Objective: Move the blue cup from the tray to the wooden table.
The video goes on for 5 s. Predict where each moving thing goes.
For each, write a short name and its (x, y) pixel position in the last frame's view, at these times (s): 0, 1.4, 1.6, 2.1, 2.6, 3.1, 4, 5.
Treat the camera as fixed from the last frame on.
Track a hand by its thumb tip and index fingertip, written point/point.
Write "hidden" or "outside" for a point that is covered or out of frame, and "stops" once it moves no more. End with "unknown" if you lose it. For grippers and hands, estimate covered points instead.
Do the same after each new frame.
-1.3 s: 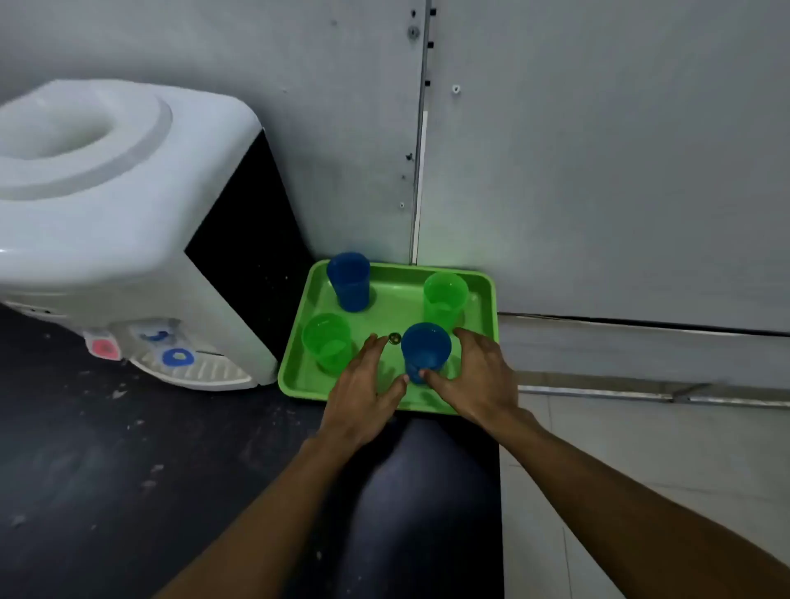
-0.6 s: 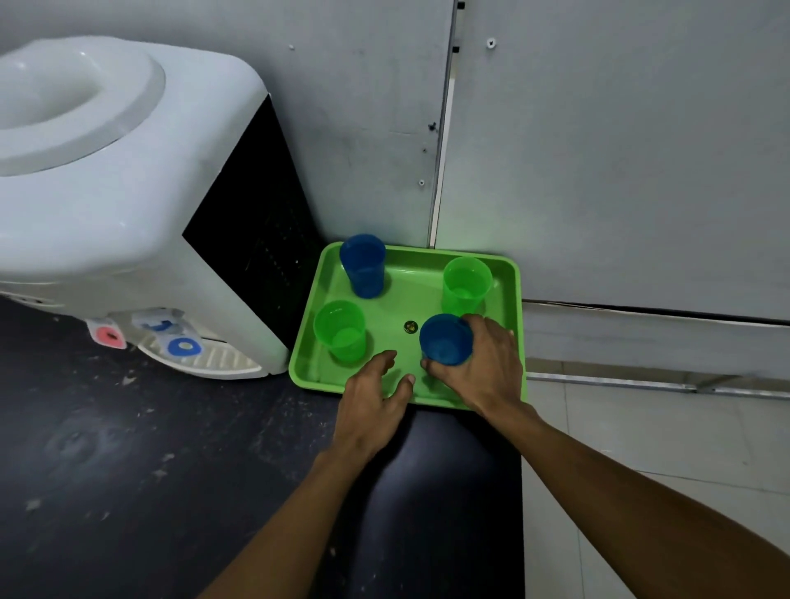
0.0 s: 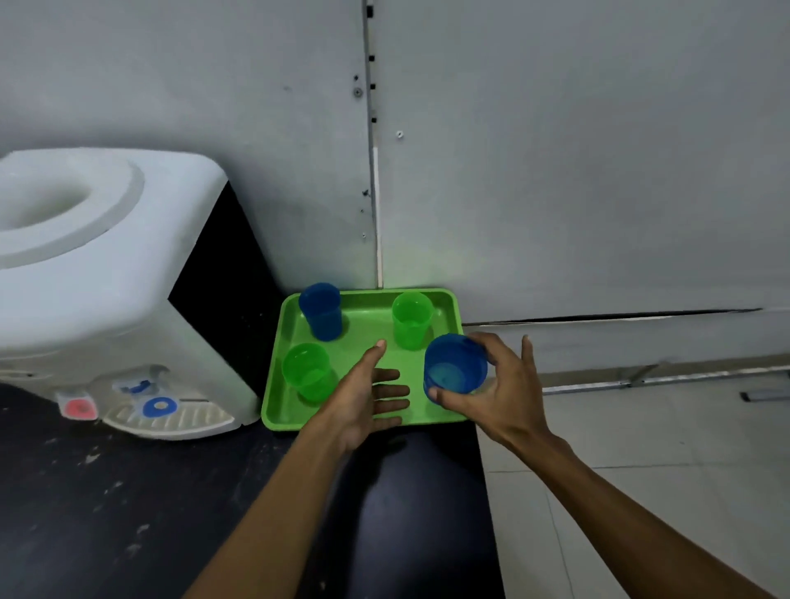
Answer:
left hand: (383, 343)/(404, 374) outside outside unknown
right hand: (429, 393)/(461, 342) outside unknown

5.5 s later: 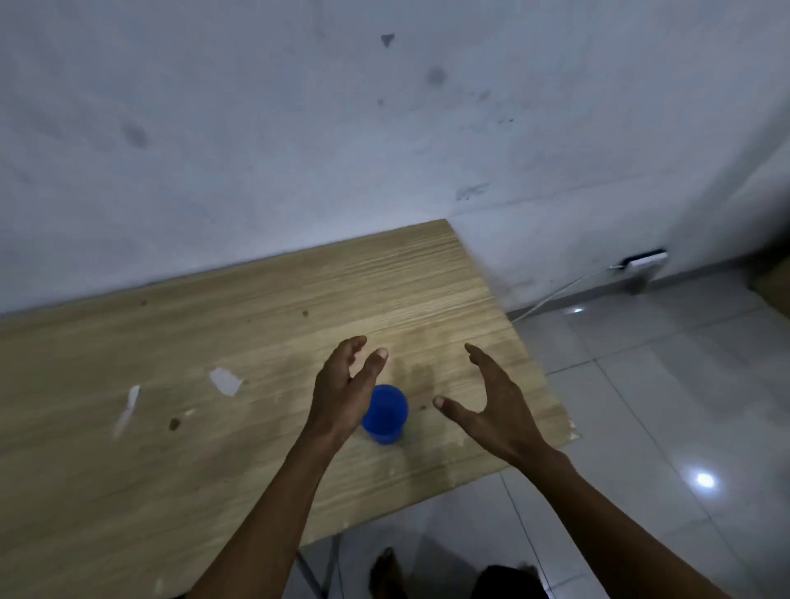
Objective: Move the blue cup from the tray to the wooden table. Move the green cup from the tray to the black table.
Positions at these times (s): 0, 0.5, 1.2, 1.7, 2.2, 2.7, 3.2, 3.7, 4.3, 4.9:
left hand: (382, 349)/(369, 334) (742, 412)/(712, 346) outside outside unknown
right hand: (434, 398)/(468, 339) outside outside unknown

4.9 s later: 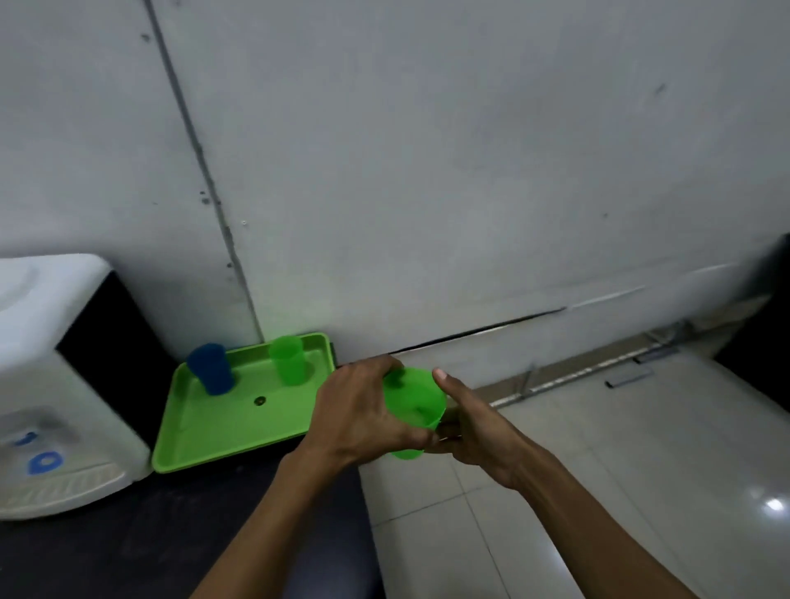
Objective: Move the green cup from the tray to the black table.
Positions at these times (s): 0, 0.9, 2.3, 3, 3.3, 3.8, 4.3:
green plastic cup: (413, 405) outside outside outside outside outside outside
left hand: (438, 433)/(404, 365) outside outside outside outside outside outside
right hand: (430, 373)/(407, 410) outside outside outside outside outside outside

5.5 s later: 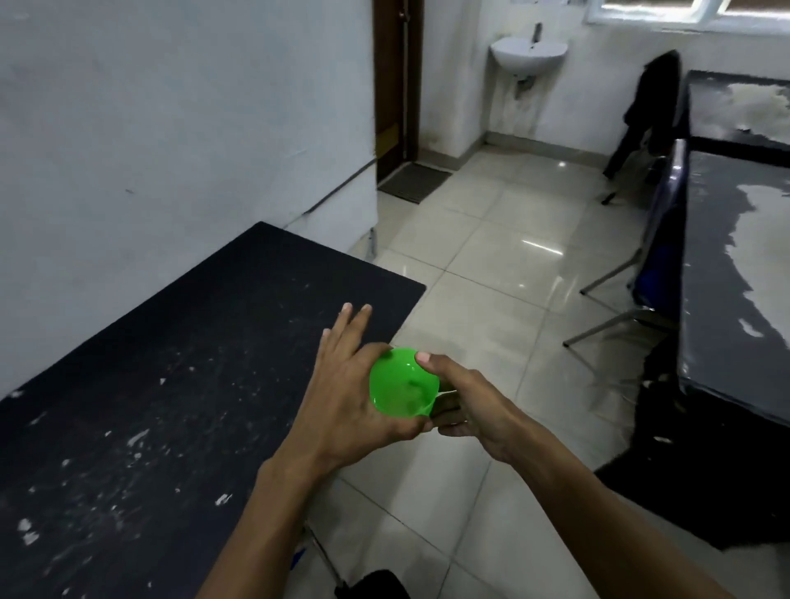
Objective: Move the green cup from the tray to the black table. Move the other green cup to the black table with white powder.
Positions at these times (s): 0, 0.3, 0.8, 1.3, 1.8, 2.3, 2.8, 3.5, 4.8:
green plastic cup: (404, 385) (329, 329) (248, 345) (239, 328) (220, 325) (213, 330) (218, 325) (218, 325) hidden
left hand: (431, 424)/(398, 348) (361, 360)/(331, 317) (287, 367)/(248, 343) (274, 344)/(238, 339) (260, 345)/(221, 344) (252, 350)/(214, 347) (259, 350)/(198, 343) (114, 426)/(66, 458) unknown
right hand: (418, 359)/(406, 388) (344, 320)/(340, 344) (261, 341)/(259, 360) (250, 337)/(248, 353) (279, 349)/(257, 340) (265, 354)/(238, 340) (263, 352)/(236, 335) (153, 365)/(118, 357) unknown

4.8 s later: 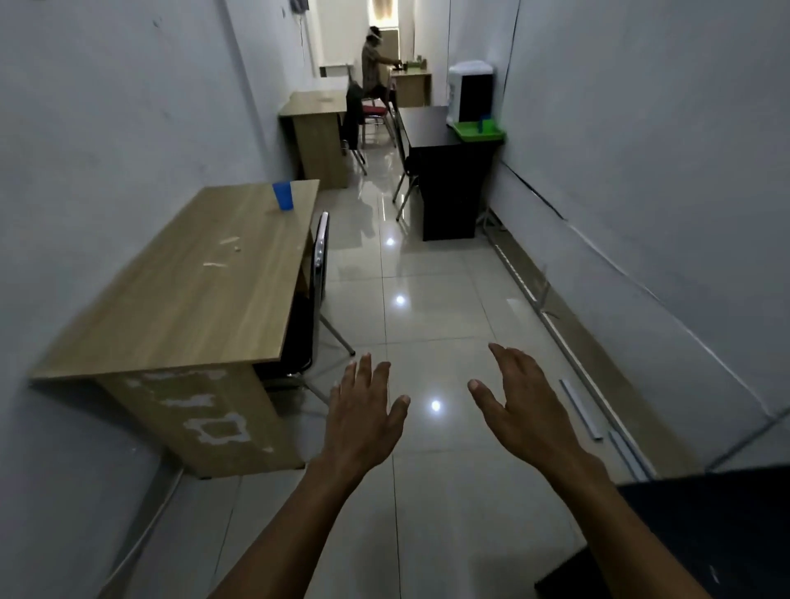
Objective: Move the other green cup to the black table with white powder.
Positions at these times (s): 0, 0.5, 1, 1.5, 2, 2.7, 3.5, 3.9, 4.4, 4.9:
green plastic cup: (488, 127) (488, 127) (488, 127) (488, 127) (488, 127) (488, 127) (488, 127) (487, 127) (488, 128) (499, 111)
left hand: (404, 392)/(384, 357) (406, 225)/(393, 208) (409, 168)/(400, 158) (427, 133)/(419, 127) (430, 113)/(425, 108) (457, 100)/(455, 95) (473, 116)/(476, 115) (476, 123)/(478, 121) (479, 121)/(480, 122) (496, 99)/(499, 113)
right hand: (474, 381)/(495, 342) (447, 225)/(459, 210) (435, 163)/(445, 156) (443, 129)/(450, 121) (443, 111)/(450, 106) (468, 102)/(476, 98) (479, 119)/(493, 119) (479, 122)/(494, 124) (480, 124)/(494, 123) (491, 107)/(504, 106)

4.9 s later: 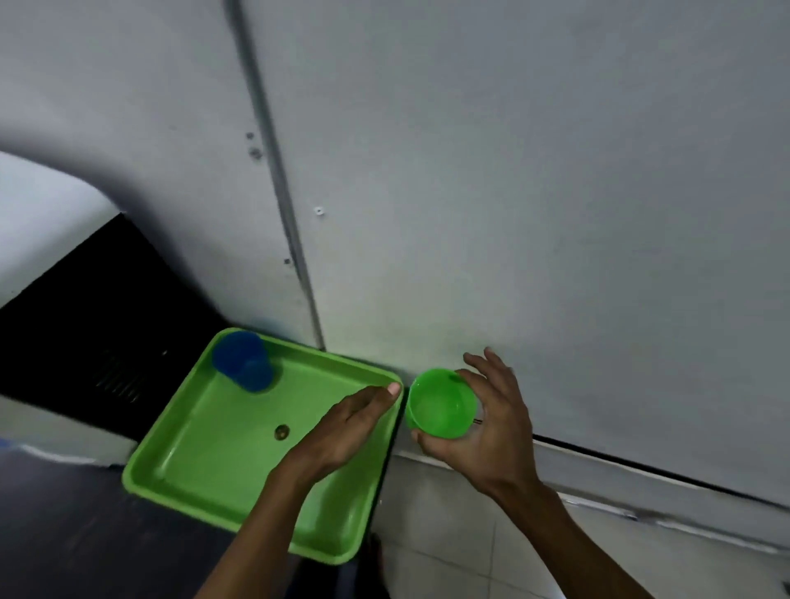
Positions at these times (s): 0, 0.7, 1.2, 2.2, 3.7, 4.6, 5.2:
green plastic cup: (441, 404) outside hidden hidden hidden hidden hidden
left hand: (396, 383)/(399, 381) outside unknown
right hand: (413, 432)/(448, 376) outside unknown

